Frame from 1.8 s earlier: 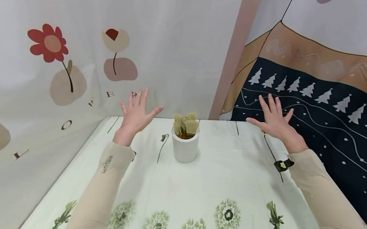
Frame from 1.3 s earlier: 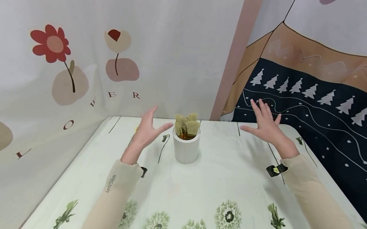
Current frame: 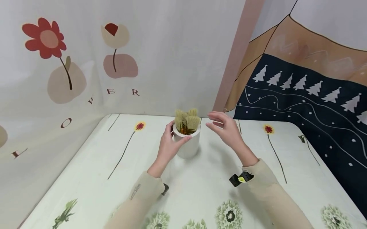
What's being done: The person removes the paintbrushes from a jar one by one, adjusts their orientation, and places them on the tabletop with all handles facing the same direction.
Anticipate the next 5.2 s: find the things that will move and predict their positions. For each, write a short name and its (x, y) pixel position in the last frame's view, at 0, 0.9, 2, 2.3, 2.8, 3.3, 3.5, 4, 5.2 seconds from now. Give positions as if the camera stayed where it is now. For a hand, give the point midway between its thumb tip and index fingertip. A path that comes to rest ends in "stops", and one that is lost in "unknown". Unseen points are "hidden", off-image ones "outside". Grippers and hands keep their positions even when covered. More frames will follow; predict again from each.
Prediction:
orange-handled paintbrush: (193, 125) (191, 122) (191, 119) (192, 119) (191, 120) (190, 118) (191, 113) (201, 103) (222, 109)
right hand: (203, 119) (190, 125) (192, 114) (193, 114) (186, 115) (189, 110) (192, 109) (203, 94) (223, 96)

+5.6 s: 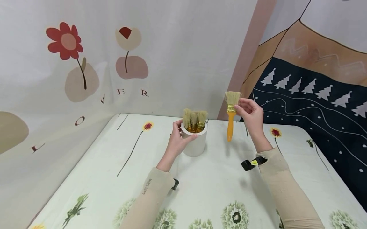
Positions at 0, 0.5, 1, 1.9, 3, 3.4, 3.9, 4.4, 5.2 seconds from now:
orange-handled paintbrush: (232, 114) (237, 118) (234, 123) (231, 132) (227, 139) (228, 139) (228, 145) stops
right hand: (233, 103) (234, 108) (232, 114) (229, 124) (228, 131) (230, 131) (230, 129) (228, 126) (222, 124)

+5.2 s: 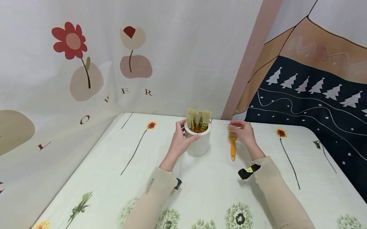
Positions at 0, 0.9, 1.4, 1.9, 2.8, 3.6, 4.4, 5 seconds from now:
narrow orange-handled paintbrush: (206, 120) (206, 120) (206, 120) (204, 120) (210, 114) (222, 103) (235, 104) (240, 112)
right hand: (226, 124) (212, 120) (204, 122) (203, 123) (210, 109) (223, 98) (237, 99) (242, 107)

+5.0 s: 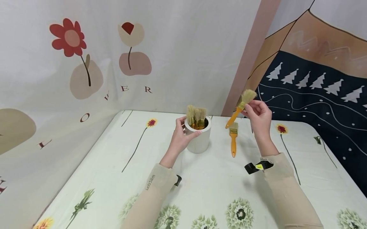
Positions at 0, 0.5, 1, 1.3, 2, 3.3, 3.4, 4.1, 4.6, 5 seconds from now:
narrow orange-handled paintbrush: (240, 108) (241, 113) (242, 118) (242, 120) (242, 127) (241, 135) (242, 135) (243, 137) (243, 138) (245, 134)
right hand: (242, 103) (244, 108) (244, 112) (244, 114) (242, 118) (239, 127) (240, 127) (241, 129) stops

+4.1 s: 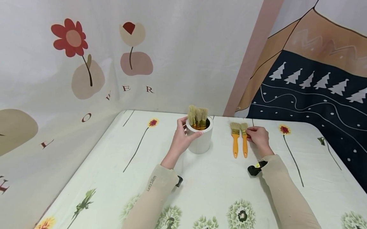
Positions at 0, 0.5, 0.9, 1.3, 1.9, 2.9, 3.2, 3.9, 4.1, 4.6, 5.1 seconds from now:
wide orange-handled paintbrush: hidden hidden hidden hidden (204, 117) (204, 117) (204, 117) (203, 117) (203, 117) (208, 110) (221, 97)
right hand: (243, 130) (244, 130) (245, 128) (238, 124) (225, 118) (209, 114) (208, 111) (200, 115) (202, 114) (211, 99) (229, 81)

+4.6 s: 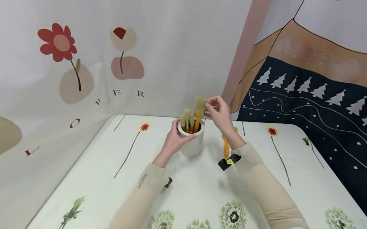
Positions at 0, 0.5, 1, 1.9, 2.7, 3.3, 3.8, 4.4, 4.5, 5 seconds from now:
wide orange-handled paintbrush: (199, 113) (211, 101) (220, 106) (244, 115) (246, 128) (245, 135) (244, 141) stops
right hand: (202, 103) (218, 86) (226, 89) (250, 98) (250, 112) (246, 121) (246, 127) (246, 128) (247, 128) (246, 125)

